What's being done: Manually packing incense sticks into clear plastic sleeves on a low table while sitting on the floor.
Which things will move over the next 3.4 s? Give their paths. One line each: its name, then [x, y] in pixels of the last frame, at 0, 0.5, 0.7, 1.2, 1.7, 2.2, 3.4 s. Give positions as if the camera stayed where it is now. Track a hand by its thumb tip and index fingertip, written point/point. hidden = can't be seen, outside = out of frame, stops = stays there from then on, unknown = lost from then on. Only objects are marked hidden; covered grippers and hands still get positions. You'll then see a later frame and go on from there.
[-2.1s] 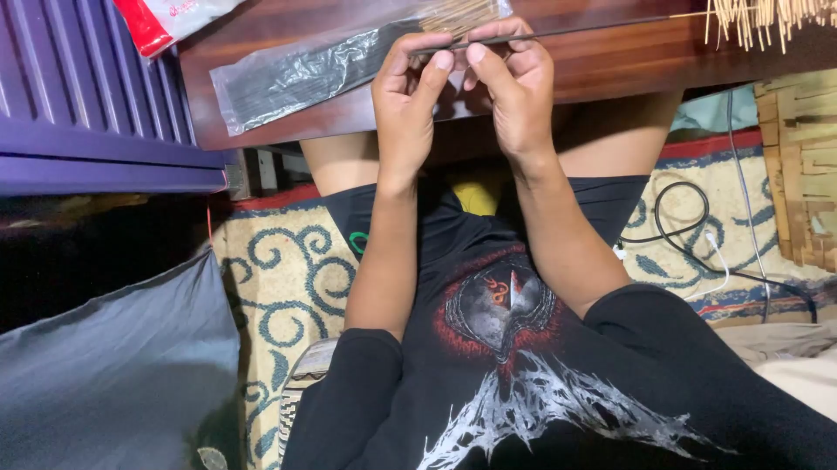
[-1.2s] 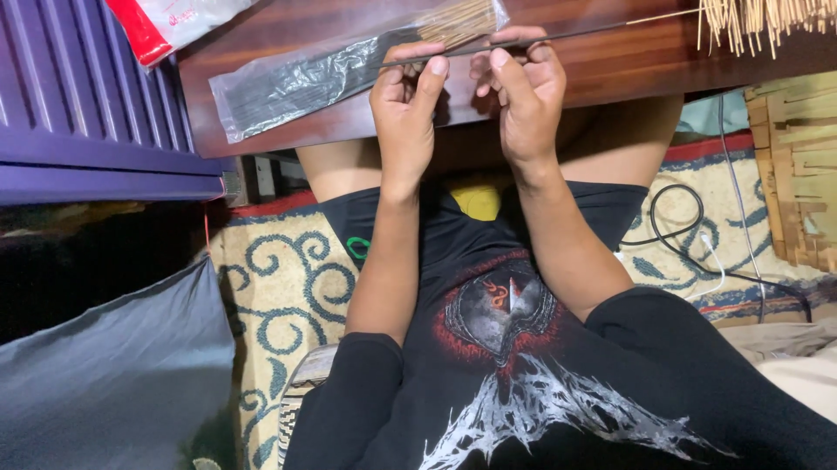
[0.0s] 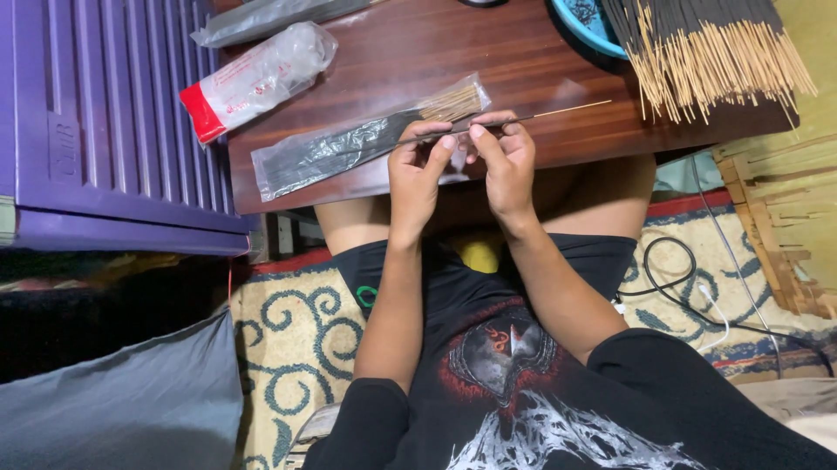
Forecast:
black incense stick with bamboo end: [471, 128] [460, 131] [444, 138] [438, 140] [434, 138] [425, 138] [627, 87]
left hand: [461, 145]/[457, 132] [450, 141]/[447, 130] [466, 146]/[460, 132] [460, 147]/[455, 144] [452, 141]/[446, 135] [448, 140]/[444, 133] [421, 105]/[417, 94]
right hand: [476, 127]/[475, 121] [482, 128]/[482, 121] [466, 135]/[466, 133] [467, 135]/[467, 135] [471, 137]/[468, 128] [467, 134]/[462, 122] [690, 94]/[694, 81]

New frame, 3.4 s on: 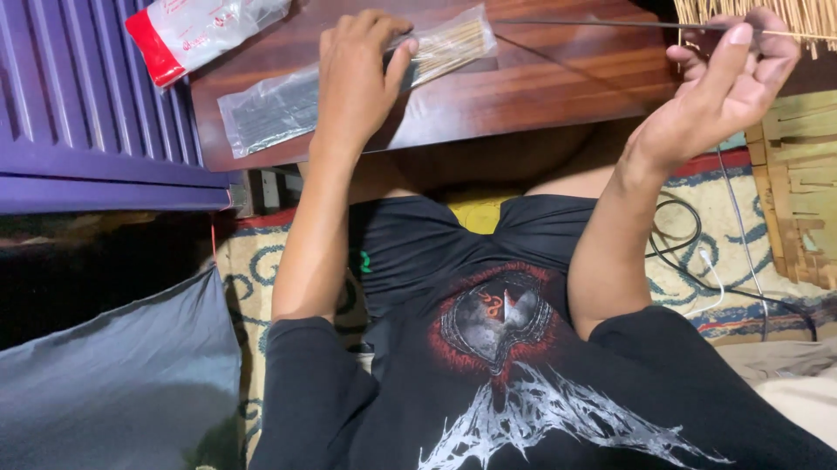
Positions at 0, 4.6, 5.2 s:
clear plastic sleeve of incense sticks: [360, 84] outside outside
left hand: [411, 43]/[407, 27] outside outside

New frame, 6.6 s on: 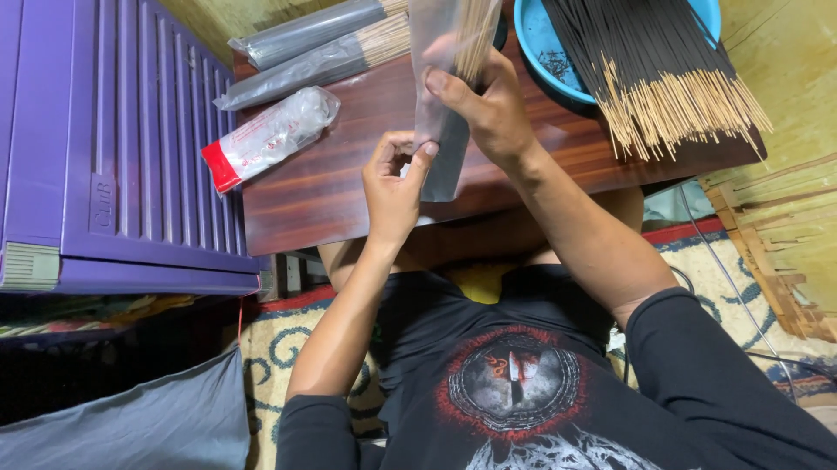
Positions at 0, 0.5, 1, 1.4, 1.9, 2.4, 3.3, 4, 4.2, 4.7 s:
clear plastic sleeve of incense sticks: [452, 85] [471, 88] [486, 98] [490, 107] [417, 169] [408, 165] [417, 162] stops
left hand: [433, 151]/[429, 145] [428, 175]/[427, 168] [435, 189]/[437, 186] [433, 188]/[437, 183] [319, 185]/[323, 182] [316, 176]/[318, 174] [325, 169]/[328, 167] [324, 170]/[324, 165] stops
right hand: [430, 84]/[427, 68] [452, 98]/[451, 93] [479, 78]/[473, 81] [507, 60]/[490, 90] [532, 102]/[538, 76] [502, 140]/[505, 136] [501, 135]/[509, 122] [511, 126]/[514, 97] stops

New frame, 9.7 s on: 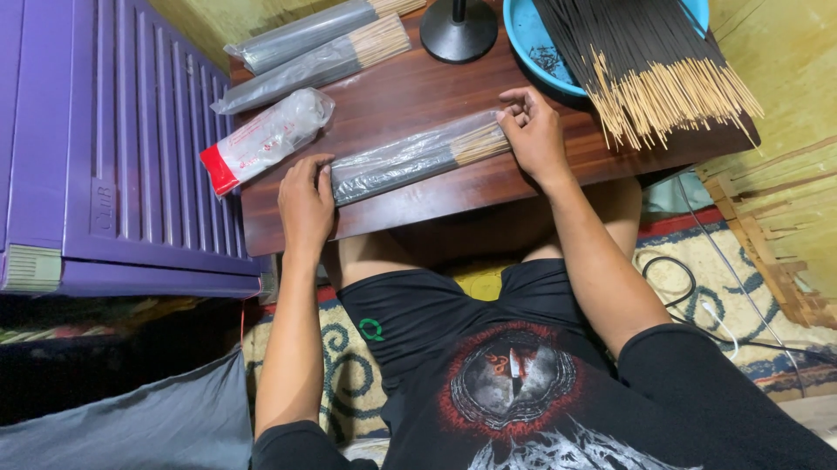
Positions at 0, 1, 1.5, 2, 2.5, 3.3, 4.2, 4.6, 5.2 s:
clear plastic sleeve of incense sticks: [415, 159] [423, 160] [404, 182] stops
black incense stick with bamboo end: hidden hidden hidden hidden hidden hidden hidden [737, 87] [510, 201]
left hand: [326, 169]/[334, 160] [348, 166]/[342, 169] [459, 101]/[461, 90] [653, 69]/[657, 68] [642, 60]/[651, 51] [631, 62]/[649, 46] [629, 58]/[656, 34] [589, 75]/[597, 49] [377, 174]/[388, 149]
right hand: [502, 117]/[501, 99] [508, 116]/[506, 99] [580, 105]/[578, 97] [666, 83]/[682, 75] [663, 84]/[669, 81] [672, 71]/[683, 68] [686, 63]/[690, 49] [748, 93]/[738, 79] [560, 212]/[544, 195]

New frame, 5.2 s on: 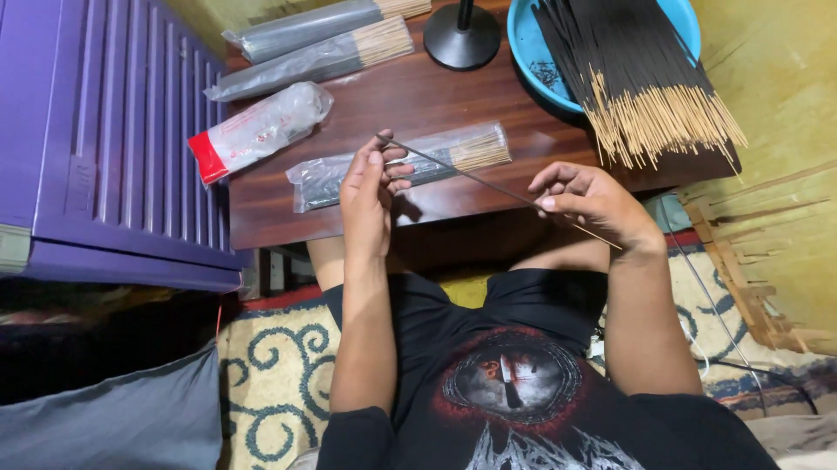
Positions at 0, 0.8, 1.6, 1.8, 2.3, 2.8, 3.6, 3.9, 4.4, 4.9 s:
black incense stick with bamboo end: [500, 189] [515, 155] [528, 156] [529, 164] [529, 166] [533, 161] [534, 167] stops
left hand: [374, 153]/[385, 131] [381, 169]/[383, 160] [412, 172]/[413, 163] [414, 174]/[414, 163] [415, 177]/[415, 166] stops
right hand: [546, 203]/[532, 187] [464, 180]/[455, 152] [431, 171]/[433, 163] [428, 174]/[430, 166] [431, 174]/[430, 167] [428, 175]/[428, 169] [432, 178]/[432, 169] [434, 177]/[434, 171] [436, 178]/[438, 171] [440, 177]/[441, 169]

